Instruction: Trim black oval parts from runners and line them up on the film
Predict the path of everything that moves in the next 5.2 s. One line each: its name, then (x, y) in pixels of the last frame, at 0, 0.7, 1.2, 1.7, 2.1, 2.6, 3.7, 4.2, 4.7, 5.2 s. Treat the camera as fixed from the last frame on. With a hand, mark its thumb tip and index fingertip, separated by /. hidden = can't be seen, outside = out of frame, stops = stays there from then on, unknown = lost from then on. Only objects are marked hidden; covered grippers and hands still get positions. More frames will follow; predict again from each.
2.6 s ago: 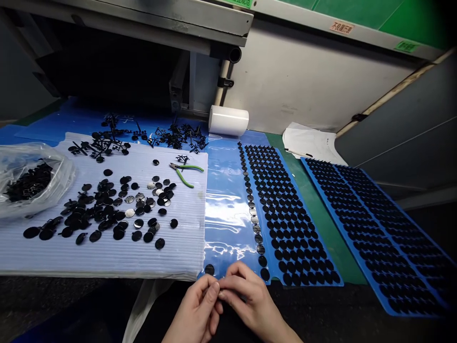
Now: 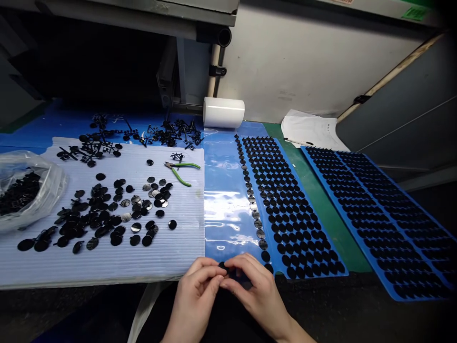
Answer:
black oval part: (224, 276) (242, 268) stops
black oval part: (172, 225) (174, 224) (214, 279) (235, 289) (241, 297) (248, 303) (250, 270) stops
black oval part: (147, 241) (147, 241) (147, 241) (147, 241) (147, 241) (147, 241) (147, 241) (148, 236) (184, 247) (222, 259)
left hand: (222, 273)/(227, 276) (179, 231)/(181, 225) (216, 267)/(219, 274) (235, 291)/(227, 285) (249, 300)/(239, 300) (254, 303)/(252, 303) (194, 275)/(190, 273) (151, 236)/(148, 227) unknown
right hand: (227, 276)/(227, 270) (247, 265)/(239, 267) (243, 264)/(237, 266) (241, 289)/(236, 285) (251, 297)/(244, 300) (254, 309)/(254, 306) (255, 264)/(252, 266) (267, 261)/(262, 260) (276, 271)/(270, 272) (264, 312)/(260, 308)

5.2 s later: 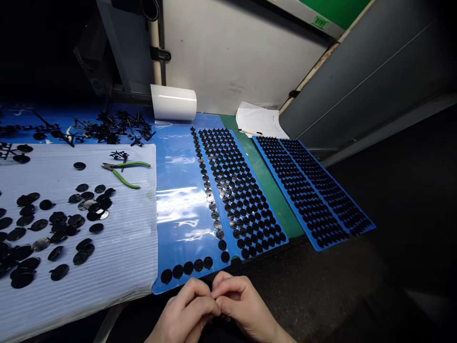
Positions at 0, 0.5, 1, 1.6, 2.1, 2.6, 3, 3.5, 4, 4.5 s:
black oval part: (176, 260) (217, 260) stops
left hand: (209, 310)/(220, 316) (206, 290)/(215, 276) (206, 286)/(215, 273) (174, 275)/(186, 261) unknown
right hand: (213, 303)/(209, 301) (221, 254)/(216, 255) (218, 254)/(214, 254) (235, 247)/(227, 244) (235, 252)/(229, 249) (230, 251)/(226, 250) (232, 251)/(228, 254) (232, 250)/(229, 252) (230, 251)/(227, 251) (229, 255)/(227, 249)

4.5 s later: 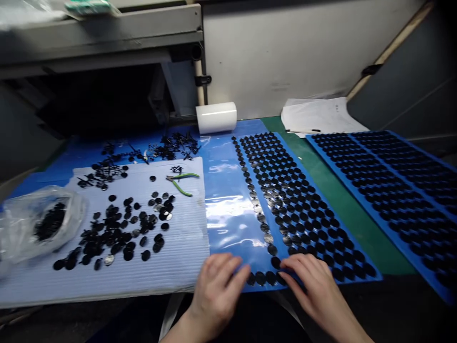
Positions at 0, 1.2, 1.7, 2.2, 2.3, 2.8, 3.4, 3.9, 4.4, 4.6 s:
black oval part: hidden hidden (258, 241) (272, 264) (271, 264) (271, 265) (271, 264) (271, 264) (272, 264) (275, 259)
black oval part: hidden hidden (161, 243) (161, 243) (161, 243) (161, 243) (158, 243) (227, 237) hidden hidden

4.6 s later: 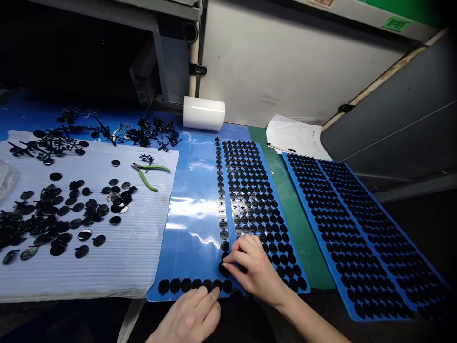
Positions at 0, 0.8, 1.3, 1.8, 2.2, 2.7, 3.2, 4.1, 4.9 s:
left hand: (213, 311)/(216, 308) (210, 306)/(216, 309) (211, 289)/(217, 282) (212, 303)/(219, 300) (213, 303)/(218, 301) (213, 305)/(218, 302) (213, 302)/(218, 299) (211, 271)/(216, 270) (220, 268)/(222, 268)
right hand: (227, 262)/(226, 264) (219, 266)/(221, 268) (231, 276)/(227, 277) (220, 266)/(218, 268) (222, 264)/(220, 268) (219, 265)/(217, 269) (219, 264)/(218, 268) (234, 293)/(224, 282) (235, 296)/(226, 280)

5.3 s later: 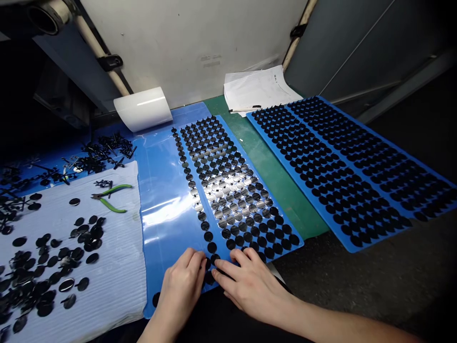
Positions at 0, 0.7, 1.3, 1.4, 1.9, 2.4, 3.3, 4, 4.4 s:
black oval part: hidden (191, 258) (202, 260) (201, 249) stops
left hand: (202, 263)/(206, 261) (196, 265)/(200, 244) (196, 267)/(194, 254) (194, 276)/(192, 261) (205, 287)/(210, 273) (206, 287)/(210, 273) (195, 247)/(200, 247) stops
right hand: (224, 283)/(213, 271) (224, 277)/(212, 274) (205, 251)/(201, 253) (202, 244)/(201, 245) (198, 246)/(200, 245) (197, 245)/(199, 246) (214, 284)/(203, 265) (217, 277)/(204, 266) (217, 276)/(204, 268)

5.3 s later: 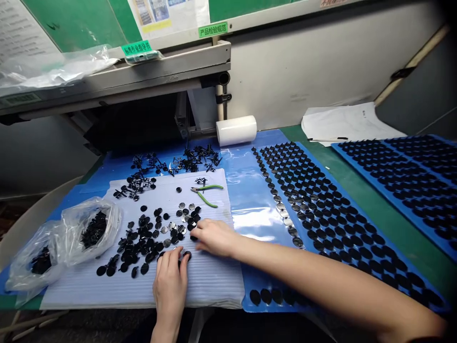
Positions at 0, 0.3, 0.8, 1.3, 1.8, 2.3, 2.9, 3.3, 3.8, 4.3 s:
black oval part: (193, 237) (195, 230) (304, 268) (296, 281) (297, 283) (304, 285) hidden hidden hidden hidden
black oval part: (187, 255) (184, 255) (285, 279) (289, 284) (288, 284) (292, 285) hidden hidden hidden hidden
left hand: (187, 256)/(186, 250) (184, 257)/(185, 251) (283, 277)/(290, 280) (286, 276)/(291, 281) (285, 276)/(290, 281) (289, 280)/(293, 277) (302, 297)/(312, 287) (303, 293)/(312, 288) (298, 293)/(309, 287) (307, 298)/(317, 290)
right hand: (199, 245)/(196, 238) (202, 236)/(198, 235) (310, 273)/(305, 272) (299, 275)/(298, 277) (300, 277)/(297, 277) (338, 282)/(324, 275) (333, 305)/(314, 288) (333, 301)/(314, 288) (338, 301)/(317, 287) (348, 313)/(329, 295)

